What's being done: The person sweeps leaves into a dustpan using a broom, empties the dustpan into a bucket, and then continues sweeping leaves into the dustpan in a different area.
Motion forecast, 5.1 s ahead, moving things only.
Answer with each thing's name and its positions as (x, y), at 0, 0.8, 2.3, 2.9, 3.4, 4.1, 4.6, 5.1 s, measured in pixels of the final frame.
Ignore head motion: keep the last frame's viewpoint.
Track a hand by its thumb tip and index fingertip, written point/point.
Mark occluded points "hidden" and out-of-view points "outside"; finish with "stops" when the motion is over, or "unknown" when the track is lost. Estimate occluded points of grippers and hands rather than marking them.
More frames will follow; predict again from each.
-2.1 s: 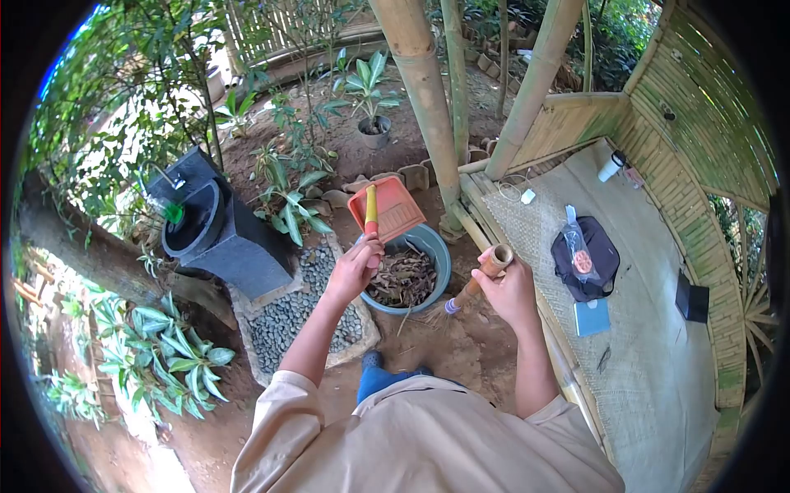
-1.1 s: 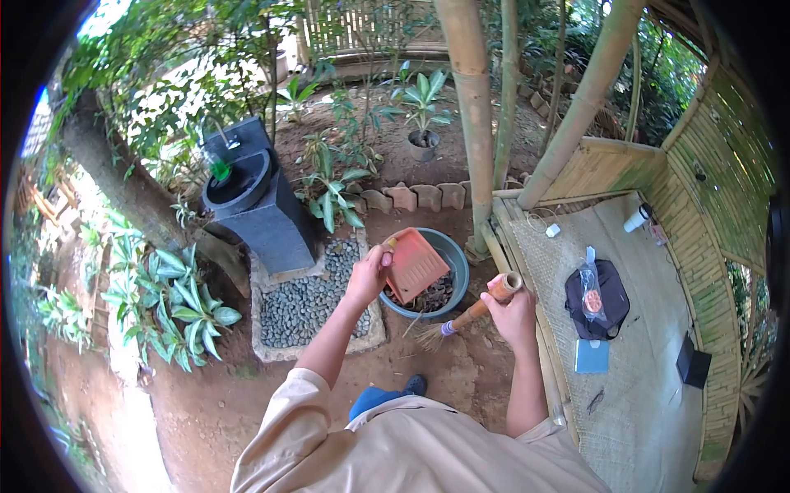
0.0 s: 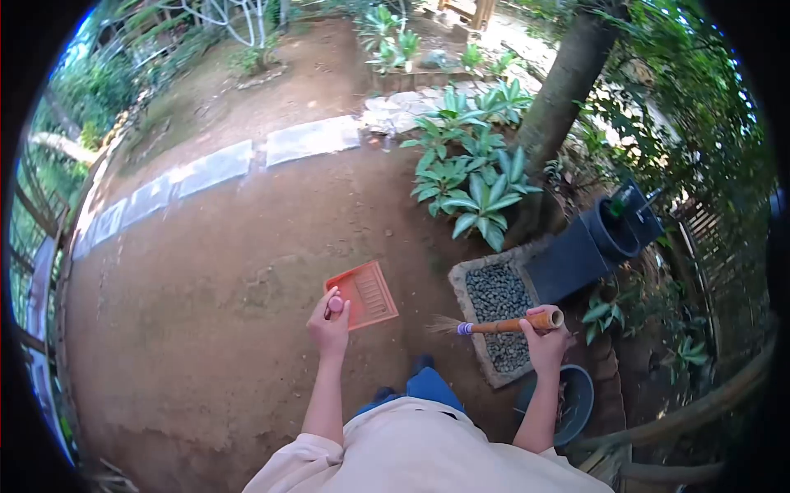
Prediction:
orange long-handled dustpan: (362, 296) (262, 252) (264, 81) (265, 66) (266, 49) (278, 40) (280, 38) (285, 40)
bamboo-handled broom: (497, 327) (361, 153) (299, 54) (298, 39) (297, 28) (303, 21) stops
left hand: (348, 303)/(337, 292) (218, 270)/(205, 270) (240, 86)/(235, 85) (248, 69)/(243, 68) (253, 51)/(250, 50) (265, 41)/(261, 40) (272, 39)/(269, 38) (279, 40)/(277, 40)
right hand: (523, 324)/(534, 315) (373, 149)/(376, 139) (304, 54)/(305, 50) (303, 37)/(304, 34) (300, 27)/(302, 24) (306, 21)/(306, 19) stops

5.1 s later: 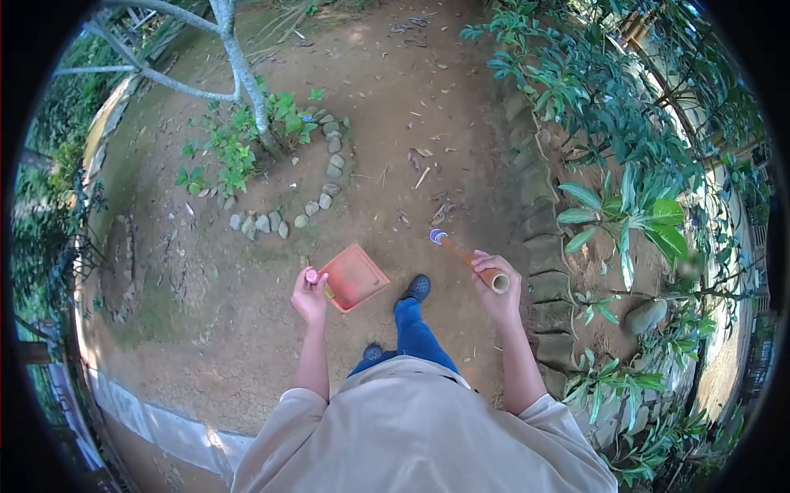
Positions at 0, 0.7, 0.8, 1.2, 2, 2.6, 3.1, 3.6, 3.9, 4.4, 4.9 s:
orange long-handled dustpan: (353, 277) (360, 204) (358, 202) (354, 202) (339, 206) (343, 207) (350, 208) (365, 199) (385, 187) (409, 172) (410, 175)
bamboo-handled broom: (464, 256) (439, 173) (434, 177) (410, 175) (391, 182) (411, 178) (409, 190) (444, 171) (475, 164) (486, 164) (494, 161)
left hand: (324, 276)/(311, 266) (352, 231)/(341, 227) (351, 227)/(340, 221) (350, 223)/(340, 216) (334, 228)/(327, 223) (336, 229)/(330, 223) (347, 228)/(341, 221) (355, 214)/(349, 208) (376, 201)/(370, 193) (400, 189)/(395, 181) (399, 189)/(395, 182)
right hand: (476, 275)/(478, 270) (441, 194)/(440, 188) (439, 199)/(438, 193) (426, 196)/(425, 190) (394, 213)/(392, 202) (426, 201)/(427, 194) (423, 207)/(426, 201) (463, 193)/(465, 184) (486, 184)/(489, 177) (490, 182)/(493, 177) (511, 182)/(514, 175)

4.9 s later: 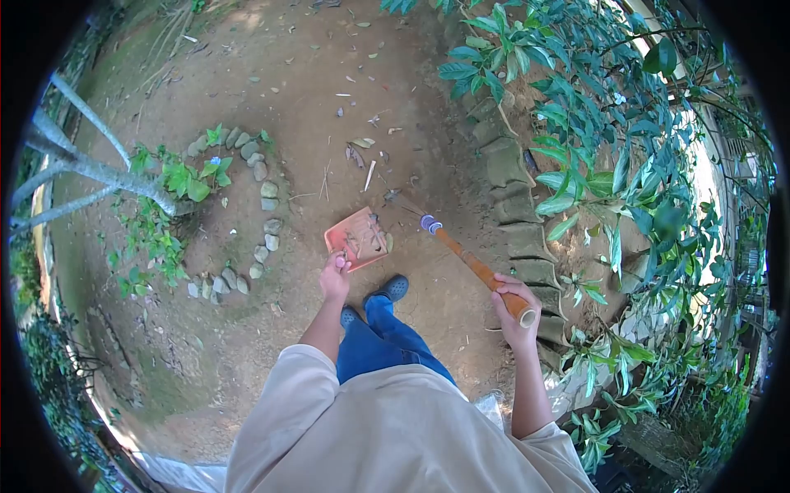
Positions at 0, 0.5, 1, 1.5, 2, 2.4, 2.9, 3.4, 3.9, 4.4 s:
orange long-handled dustpan: (357, 239) (357, 248) (347, 250) (343, 253) (343, 269) (342, 273) (333, 264) (337, 228) (339, 225) (332, 218)
bamboo-handled broom: (470, 261) (444, 289) (452, 277) (425, 295) (438, 306) (427, 329) (438, 290) (434, 225) (446, 221) (415, 198)
short pale stick: (369, 175) (369, 175) (369, 175) (369, 175) (369, 175) (369, 175) (369, 175) (369, 175) (369, 175) (355, 163)
left hand: (349, 263)/(342, 254) (348, 272)/(341, 261) (339, 272)/(332, 263) (336, 276)/(327, 267) (333, 291)/(326, 281) (331, 296)/(323, 286) (320, 285)/(311, 276) (328, 251)/(320, 243) (324, 248)/(315, 240) (318, 244)/(309, 236)
right hand: (495, 296)/(500, 290) (465, 316)/(469, 311) (473, 310)/(478, 305) (450, 326)/(455, 322) (448, 337)/(452, 332) (450, 359)/(455, 355) (454, 322)/(461, 318) (444, 258)/(448, 253) (476, 252)/(482, 244) (431, 227)/(433, 221)

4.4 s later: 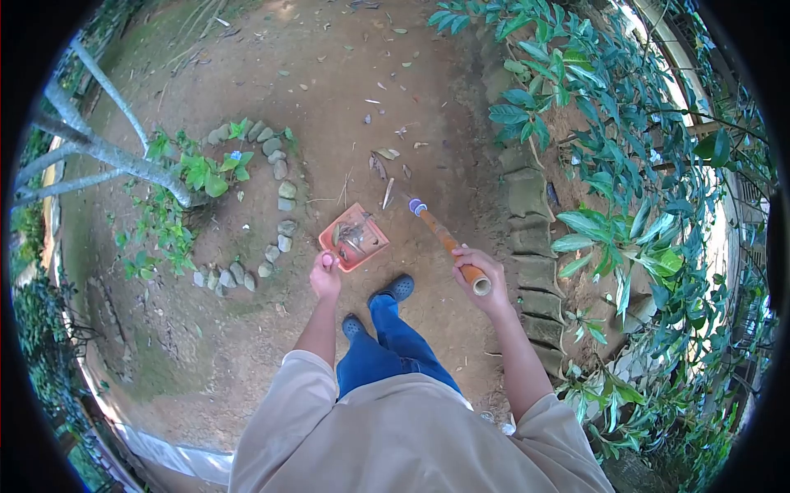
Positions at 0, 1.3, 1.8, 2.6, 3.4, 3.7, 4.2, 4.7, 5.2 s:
orange long-handled dustpan: (353, 237) (352, 245) (349, 249) (342, 255) (332, 259) (333, 254) (329, 249) (332, 253) (331, 257)
bamboo-handled broom: (444, 238) (446, 271) (447, 274) (431, 288) (397, 286) (401, 257) (358, 208) (396, 270) (408, 267)
short pale stick: (388, 194) (382, 219) (349, 251) (343, 257) (332, 266) stops
left hand: (336, 260)/(327, 252) (338, 271)/(329, 263) (334, 275)/(323, 267) (326, 283)/(316, 275) (318, 285)/(309, 278) (320, 288)/(309, 282) (324, 279)/(314, 275) stops
right hand: (456, 269)/(460, 265) (468, 308)/(470, 301) (475, 302)/(480, 293) (456, 316)/(461, 310) (423, 314)/(428, 306) (429, 288)/(434, 282) (379, 245)/(377, 238) (425, 304)/(425, 299) (421, 306)/(423, 301)

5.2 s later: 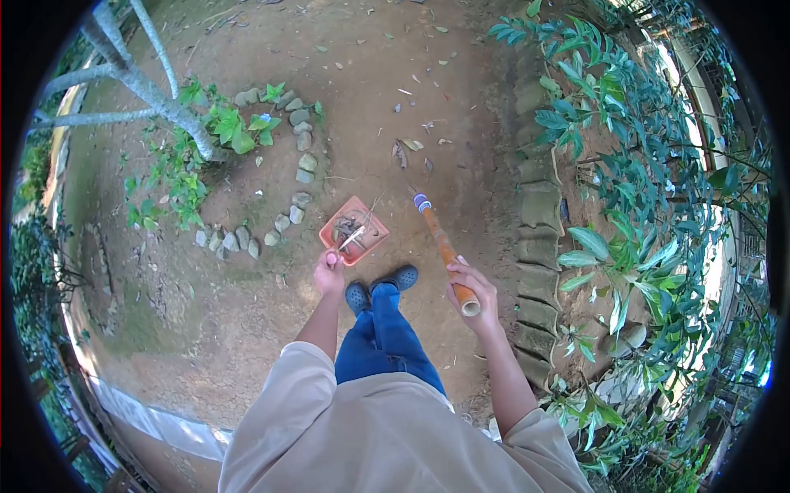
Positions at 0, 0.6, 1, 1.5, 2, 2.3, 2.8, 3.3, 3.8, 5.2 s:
orange long-handled dustpan: (353, 230) (352, 233) (359, 236) (352, 232) (352, 205) (356, 171) (363, 134) (369, 127) (363, 118) (356, 112)
bamboo-handled broom: (443, 245) (444, 269) (422, 251) (451, 280) (472, 232) (490, 180) (454, 140) (464, 103) (427, 94) (435, 75)
short pale stick: (352, 237) (350, 239) (357, 244) (350, 240) (351, 213) (355, 178) (363, 138) (367, 132) (362, 122) (353, 120)
left hand: (341, 258)/(333, 250) (337, 258)/(329, 250) (338, 260)/(330, 250) (333, 256)/(325, 247) (324, 220)/(315, 209) (332, 186)/(325, 176) (350, 149)/(344, 139) (345, 136)/(340, 126) (341, 130)/(337, 121) (336, 125)/(331, 117)
right hand: (449, 286)/(453, 281) (467, 309)/(475, 305) (430, 287)/(433, 283) (477, 320)/(485, 315) (487, 274)/(496, 273) (499, 210)/(508, 207) (464, 162)/(470, 155) (477, 132)/(486, 124) (436, 119)/(442, 111) (456, 101)/(464, 93)

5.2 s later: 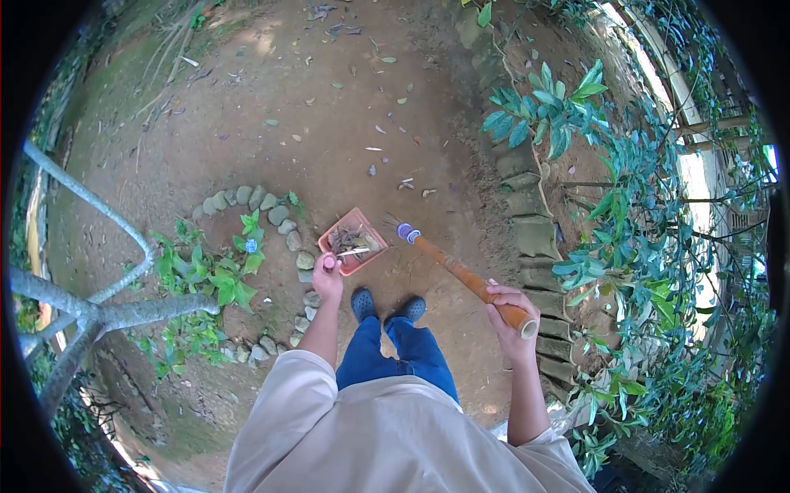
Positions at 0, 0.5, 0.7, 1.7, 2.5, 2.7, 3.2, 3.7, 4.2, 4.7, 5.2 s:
orange long-handled dustpan: (353, 242) (367, 224) (373, 214) (387, 194) (384, 196) (380, 194) (374, 192) (355, 180) (353, 181) (358, 196) (362, 201)
bamboo-handled broom: (459, 271) (488, 244) (492, 222) (518, 217) (501, 205) (490, 190) (483, 200) (461, 154) (453, 175) (475, 189) (469, 203)
short pale stick: (354, 251) (369, 234) (374, 224) (387, 204) (386, 205) (380, 204) (375, 203) (359, 189) (358, 189) (360, 206) (363, 210)
left hand: (339, 263)/(330, 254) (350, 243)/(342, 235) (355, 232)/(347, 223) (368, 216)/(361, 206) (362, 216)/(355, 208) (360, 216)/(352, 207) (349, 214)/(342, 205) (338, 205)/(329, 197) (334, 207)/(326, 197) (340, 222)/(331, 213) (342, 225)/(333, 216)
right hand: (487, 307)/(495, 303) (504, 273)/(512, 270) (503, 249)/(511, 247) (527, 246)/(535, 242) (515, 235)/(525, 231) (497, 220)/(505, 216) (507, 228)/(516, 222) (471, 179)/(477, 174) (478, 205)/(486, 197) (494, 219)/(502, 212) (494, 232)/(502, 225)

